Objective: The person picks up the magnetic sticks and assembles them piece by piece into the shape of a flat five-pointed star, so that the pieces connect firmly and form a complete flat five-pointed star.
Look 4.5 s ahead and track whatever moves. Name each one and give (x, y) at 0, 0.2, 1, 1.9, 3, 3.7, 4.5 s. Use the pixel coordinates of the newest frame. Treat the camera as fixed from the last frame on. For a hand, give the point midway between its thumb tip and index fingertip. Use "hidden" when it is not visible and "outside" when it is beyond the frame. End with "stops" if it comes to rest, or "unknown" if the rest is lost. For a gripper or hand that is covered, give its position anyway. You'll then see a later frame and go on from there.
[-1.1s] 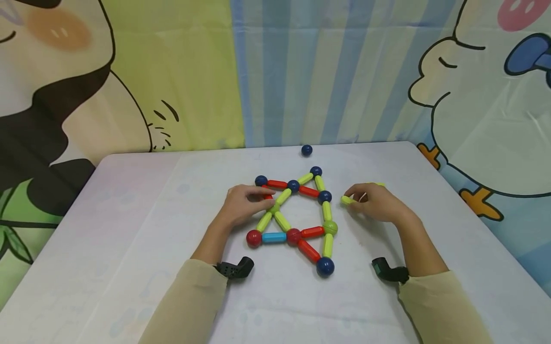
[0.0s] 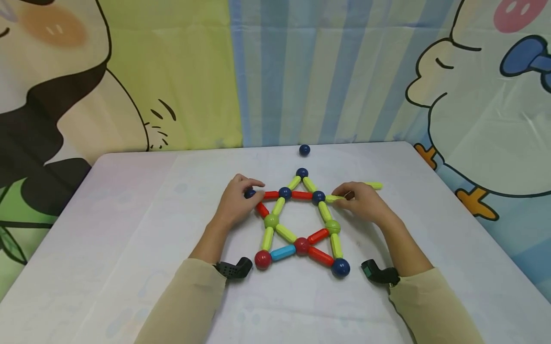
lime green magnetic stick: (375, 185) (375, 185) hidden (363, 186) (349, 210) (341, 212) (341, 210)
left hand: (261, 189) (265, 197) (267, 200) (265, 195) stops
right hand: (333, 200) (332, 200) (344, 184) (360, 186) (345, 211) (343, 204) (345, 196)

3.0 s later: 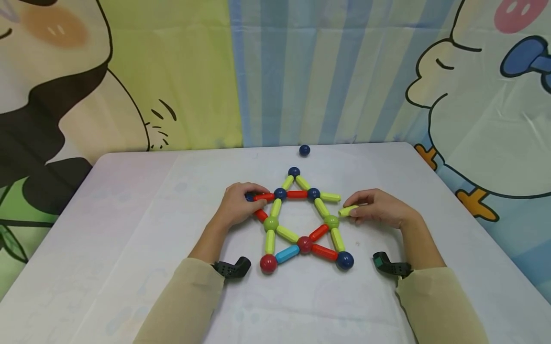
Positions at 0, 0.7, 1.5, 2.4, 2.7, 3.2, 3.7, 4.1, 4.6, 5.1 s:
dark blue magnetic ball: (305, 150) (305, 150) (305, 150) (305, 150) (305, 150) (302, 152) (304, 155) (304, 152) (314, 153) (335, 170)
right hand: (345, 212) (343, 204) (345, 196) (318, 141) (308, 141) (299, 152) (302, 155) (303, 153) (312, 154) (333, 171)

